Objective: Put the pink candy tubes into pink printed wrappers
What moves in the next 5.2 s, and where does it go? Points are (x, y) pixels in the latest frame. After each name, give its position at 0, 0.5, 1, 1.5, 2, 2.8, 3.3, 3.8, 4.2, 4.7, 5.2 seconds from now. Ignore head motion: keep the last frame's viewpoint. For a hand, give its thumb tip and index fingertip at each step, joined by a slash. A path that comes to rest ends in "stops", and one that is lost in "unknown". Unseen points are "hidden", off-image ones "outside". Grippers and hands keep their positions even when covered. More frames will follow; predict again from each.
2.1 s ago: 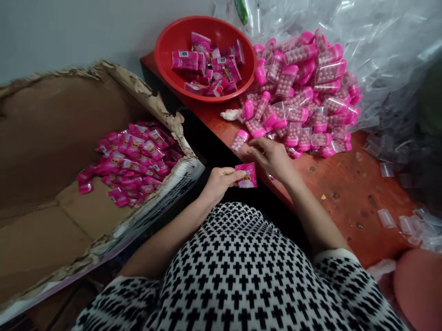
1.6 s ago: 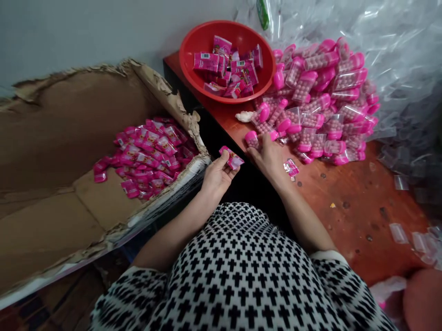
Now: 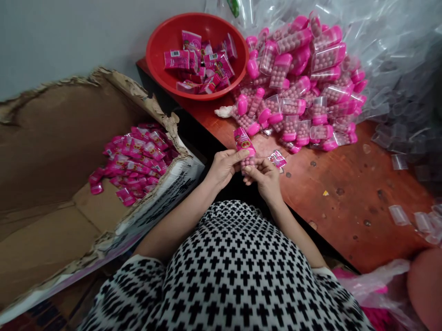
pink printed wrapper: (244, 143) (244, 146) (239, 150) hidden hidden hidden hidden hidden hidden hidden hidden
pink printed wrapper: hidden hidden hidden (276, 161) (280, 162) (274, 163) (278, 163) (275, 158) (264, 162) (249, 159) (237, 152)
left hand: (250, 151)/(248, 158) (251, 157)/(248, 165) (247, 162)/(245, 167) (271, 171)/(272, 157) (276, 163)/(276, 160) (231, 110)/(225, 102) (274, 164)/(274, 159) (273, 160)/(267, 142) (268, 156)/(270, 156) (258, 154)/(253, 157) (235, 142)/(234, 147)
right hand: (245, 167)/(248, 164) (245, 168)/(249, 167) (242, 168)/(251, 164) (303, 155)/(304, 156) (299, 161)/(298, 164) (287, 162)/(287, 165) (292, 163)/(292, 166) (280, 156)/(288, 148) (271, 156)/(279, 147) (292, 141)/(286, 132) (289, 131)/(289, 127)

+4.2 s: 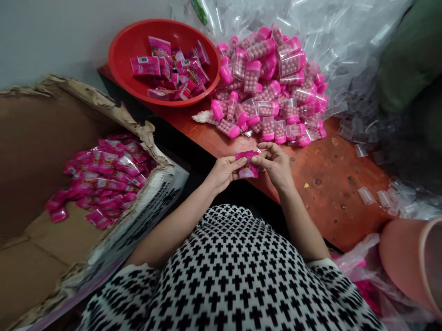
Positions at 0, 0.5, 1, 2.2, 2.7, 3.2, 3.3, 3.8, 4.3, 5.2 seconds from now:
pink printed wrapper: (247, 164) (233, 162) (220, 156) (225, 146) (230, 144) (231, 140) (231, 141) (233, 145) (233, 145) (229, 153)
left hand: (250, 158)/(252, 158) (240, 157)/(236, 160) (217, 147)/(217, 152) (234, 152)/(232, 159) (240, 152)/(236, 159) (239, 153)/(237, 160) (240, 156)/(237, 163) (244, 160)/(238, 169) (243, 157)/(240, 165) (237, 158)/(236, 165)
right hand: (253, 157)/(260, 148) (271, 141)/(265, 134) (267, 132)/(267, 128) (238, 168)/(245, 162) (239, 164)/(246, 160) (239, 164)/(247, 161) (240, 164)/(247, 162) (239, 166)/(248, 163) (240, 166)/(246, 167) (235, 174)/(241, 175)

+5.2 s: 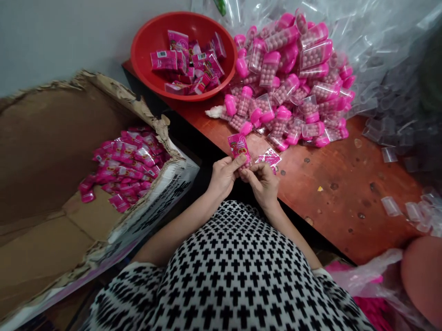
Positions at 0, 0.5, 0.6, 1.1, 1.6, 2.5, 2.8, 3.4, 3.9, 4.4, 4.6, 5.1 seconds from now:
pink printed wrapper: (239, 149) (235, 147) (235, 148) (228, 148) (227, 151) hidden hidden hidden hidden hidden hidden hidden
pink-capped candy tube: (244, 165) (238, 165) (239, 166) (236, 164) (233, 162) hidden hidden hidden hidden hidden hidden hidden
pink printed wrapper: hidden hidden hidden hidden hidden (273, 158) (270, 162) (242, 154) (236, 148) (243, 141) (243, 141) (250, 142)
pink-capped candy tube: (294, 131) (294, 131) (294, 131) (294, 131) (294, 131) (294, 131) (294, 131) (278, 146) (262, 162) (257, 162) stops
left hand: (247, 155)/(245, 162) (243, 156)/(240, 165) (242, 157)/(239, 166) (237, 153)/(239, 158) (238, 161)/(236, 162) (270, 166)/(273, 160) (268, 162)/(263, 151) (244, 145)/(241, 151) (235, 141)/(236, 146) (243, 143)/(243, 149) (248, 146)/(248, 153) (261, 153)/(255, 160)
right hand: (244, 172)/(250, 172) (240, 179)/(248, 168) (241, 179)/(249, 167) (239, 176)/(247, 171) (234, 169)/(245, 165) (284, 162)/(287, 159) (275, 159)/(280, 153) (296, 132)/(289, 124) (253, 169)/(264, 161) (248, 168)/(259, 163) (247, 168)/(259, 162) (247, 167)/(253, 171)

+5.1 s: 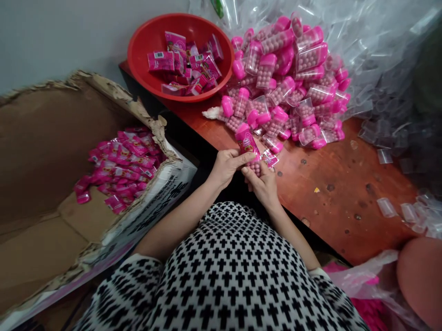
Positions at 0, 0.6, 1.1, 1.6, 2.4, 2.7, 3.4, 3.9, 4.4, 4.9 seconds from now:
pink printed wrapper: (247, 143) (250, 143) (243, 144) (216, 145) hidden hidden hidden hidden hidden hidden
pink-capped candy tube: (253, 161) (254, 160) (249, 162) (222, 150) hidden hidden hidden hidden hidden hidden
pink printed wrapper: hidden hidden hidden hidden (269, 162) (268, 162) (235, 164) (233, 154) (239, 144) (246, 144)
pink-capped candy tube: hidden hidden hidden hidden hidden hidden (279, 128) (246, 170) (248, 168) (249, 165)
left hand: (257, 155)/(251, 161) (258, 157)/(253, 165) (253, 154)/(246, 165) (223, 152)/(226, 156) (267, 160)/(270, 157) (265, 167)/(259, 150) (235, 152)/(232, 159) (230, 145)/(231, 149) (248, 153)/(244, 153) (254, 156)/(249, 162)
right hand: (243, 168)/(250, 173) (245, 168)/(250, 172) (247, 174)/(249, 166) (244, 167)/(251, 163) (285, 160)/(287, 162) (273, 161)/(280, 151) (273, 122)/(284, 125) (243, 171)/(250, 170) (245, 171)/(251, 167) (247, 167)/(252, 165)

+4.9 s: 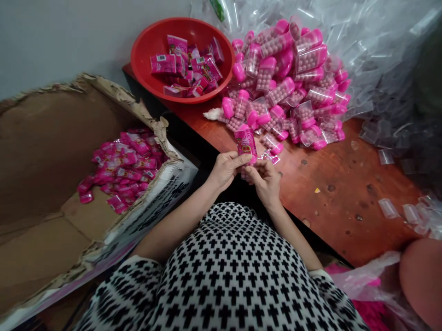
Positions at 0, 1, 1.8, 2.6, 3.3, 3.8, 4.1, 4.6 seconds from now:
pink printed wrapper: (246, 144) (244, 144) (241, 147) (241, 152) (240, 157) (154, 140) hidden hidden
pink-capped candy tube: (249, 165) (248, 163) (245, 166) (244, 167) (242, 165) (156, 142) hidden hidden
left hand: (254, 156)/(249, 162) (253, 159)/(249, 163) (251, 158)/(247, 165) (252, 163)/(247, 169) (249, 164)/(247, 167) (140, 152)/(183, 137) (267, 169)/(269, 159) (268, 161)/(269, 161)
right hand: (247, 167)/(252, 166) (248, 170)/(252, 165) (246, 168)/(251, 167) (246, 173)/(250, 170) (247, 172)/(251, 168) (278, 156)/(281, 155) (296, 159)/(295, 161) (286, 164)/(286, 166)

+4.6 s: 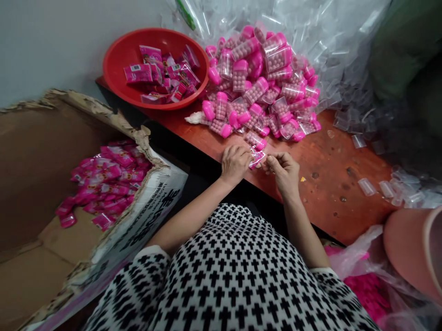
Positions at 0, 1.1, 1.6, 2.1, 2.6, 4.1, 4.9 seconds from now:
pink printed wrapper: (257, 159) (242, 166) (227, 156) (235, 161) (220, 158) (231, 144) (232, 149)
pink-capped candy tube: (255, 140) (255, 140) (255, 140) (246, 143) (252, 151) (239, 163) (237, 161)
left hand: (254, 157)/(255, 157) (243, 164)/(243, 168) (231, 153)/(226, 158) (240, 159)/(240, 161) (227, 150)/(225, 156) (240, 154)/(237, 159) (242, 159)/(239, 167)
right hand: (269, 157)/(269, 159) (245, 155)/(244, 149) (258, 142)/(248, 138) (238, 152)/(250, 148) (256, 147)/(255, 152) (241, 167)/(242, 166) (240, 165)/(245, 164)

